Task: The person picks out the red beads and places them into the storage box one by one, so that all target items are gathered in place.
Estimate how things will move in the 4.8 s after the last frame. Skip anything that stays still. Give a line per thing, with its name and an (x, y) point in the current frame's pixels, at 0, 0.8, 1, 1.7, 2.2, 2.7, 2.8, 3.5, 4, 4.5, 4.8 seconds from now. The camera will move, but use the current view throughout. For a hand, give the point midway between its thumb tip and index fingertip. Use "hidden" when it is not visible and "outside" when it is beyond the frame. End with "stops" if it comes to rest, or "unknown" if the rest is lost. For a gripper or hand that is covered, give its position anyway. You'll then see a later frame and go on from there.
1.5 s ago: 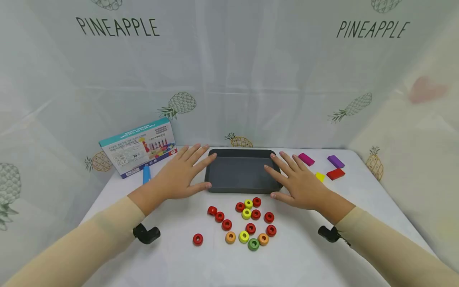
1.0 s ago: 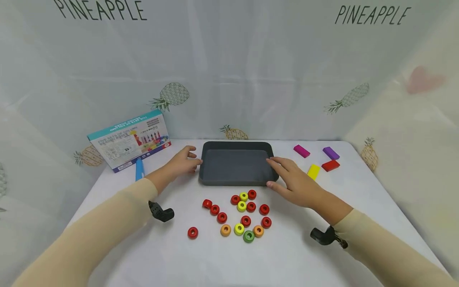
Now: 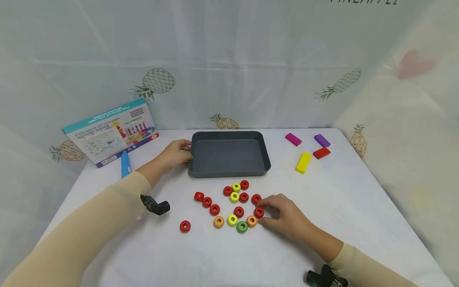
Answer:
red bead: (259, 212) (263, 168) (252, 153) (243, 157) stops
red bead: (256, 199) (256, 199) (256, 199) (256, 199) (256, 199) (255, 197) (254, 186) (235, 164) stops
right hand: (259, 217) (263, 171) (252, 156) (249, 157) (256, 201) (254, 199) (254, 189) (235, 166) (245, 173) (243, 203) (242, 202)

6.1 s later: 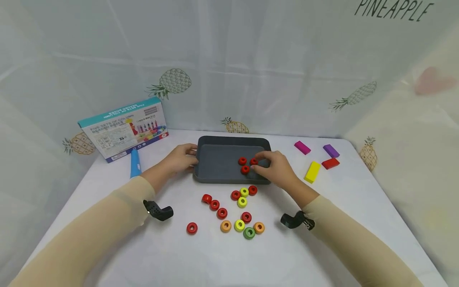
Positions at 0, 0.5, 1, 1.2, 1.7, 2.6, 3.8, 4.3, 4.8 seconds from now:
red bead: (252, 190) (252, 190) (253, 190) (254, 192) (245, 164) (230, 168) stops
red bead: (246, 217) (246, 217) (246, 217) (246, 217) (246, 217) (246, 217) (246, 216) (257, 169) (255, 170)
right hand: (254, 164) (260, 194) (252, 194) (252, 195) (244, 167) (243, 170) (246, 219) (256, 172) (256, 170)

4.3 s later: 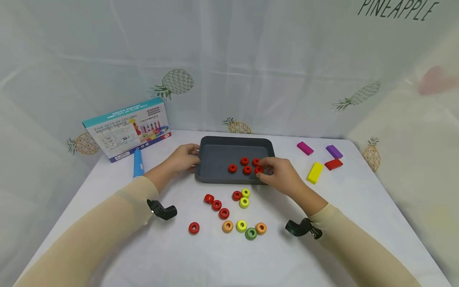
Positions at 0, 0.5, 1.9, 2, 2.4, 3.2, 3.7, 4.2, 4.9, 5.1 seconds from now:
red bead: (237, 195) (237, 195) (235, 196) (236, 194) (239, 173) (238, 177) stops
red bead: (224, 214) (224, 214) (224, 214) (224, 214) (224, 214) (224, 214) (224, 214) (223, 211) (235, 159) (236, 156)
right hand: (258, 172) (258, 170) (234, 199) (235, 197) (238, 176) (239, 183) (221, 215) (220, 217) (234, 160) (235, 156)

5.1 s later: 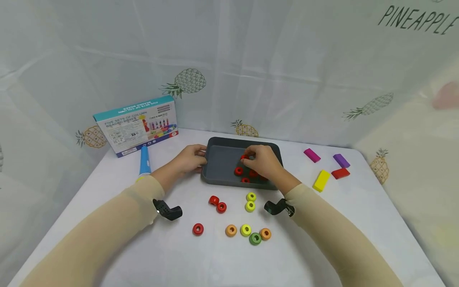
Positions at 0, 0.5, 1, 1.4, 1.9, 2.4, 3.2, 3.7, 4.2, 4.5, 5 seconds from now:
red bead: (221, 207) (221, 207) (221, 207) (221, 207) (227, 194) (231, 164) (213, 149) stops
red bead: (214, 200) (214, 200) (214, 200) (214, 200) (214, 200) (214, 200) (214, 200) (213, 199) (217, 202) (226, 190) (234, 161)
right hand: (243, 159) (247, 158) (223, 207) (219, 212) (225, 197) (234, 160) (228, 186) (212, 204) (213, 205) (222, 193) (230, 163)

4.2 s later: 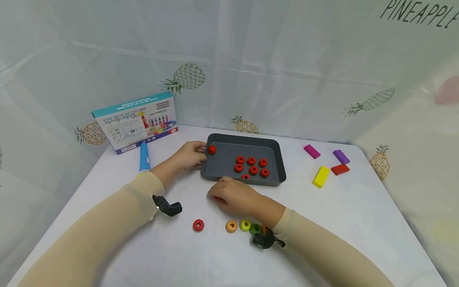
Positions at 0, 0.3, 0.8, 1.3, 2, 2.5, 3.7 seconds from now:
red bead: (217, 199) (226, 187) (233, 158) (228, 161) stops
red bead: (198, 225) (198, 225) (198, 225) (198, 225) (198, 225) (198, 227) (245, 148)
right hand: (213, 201) (222, 190) (230, 160) (227, 161) (208, 208) (192, 237) (243, 150)

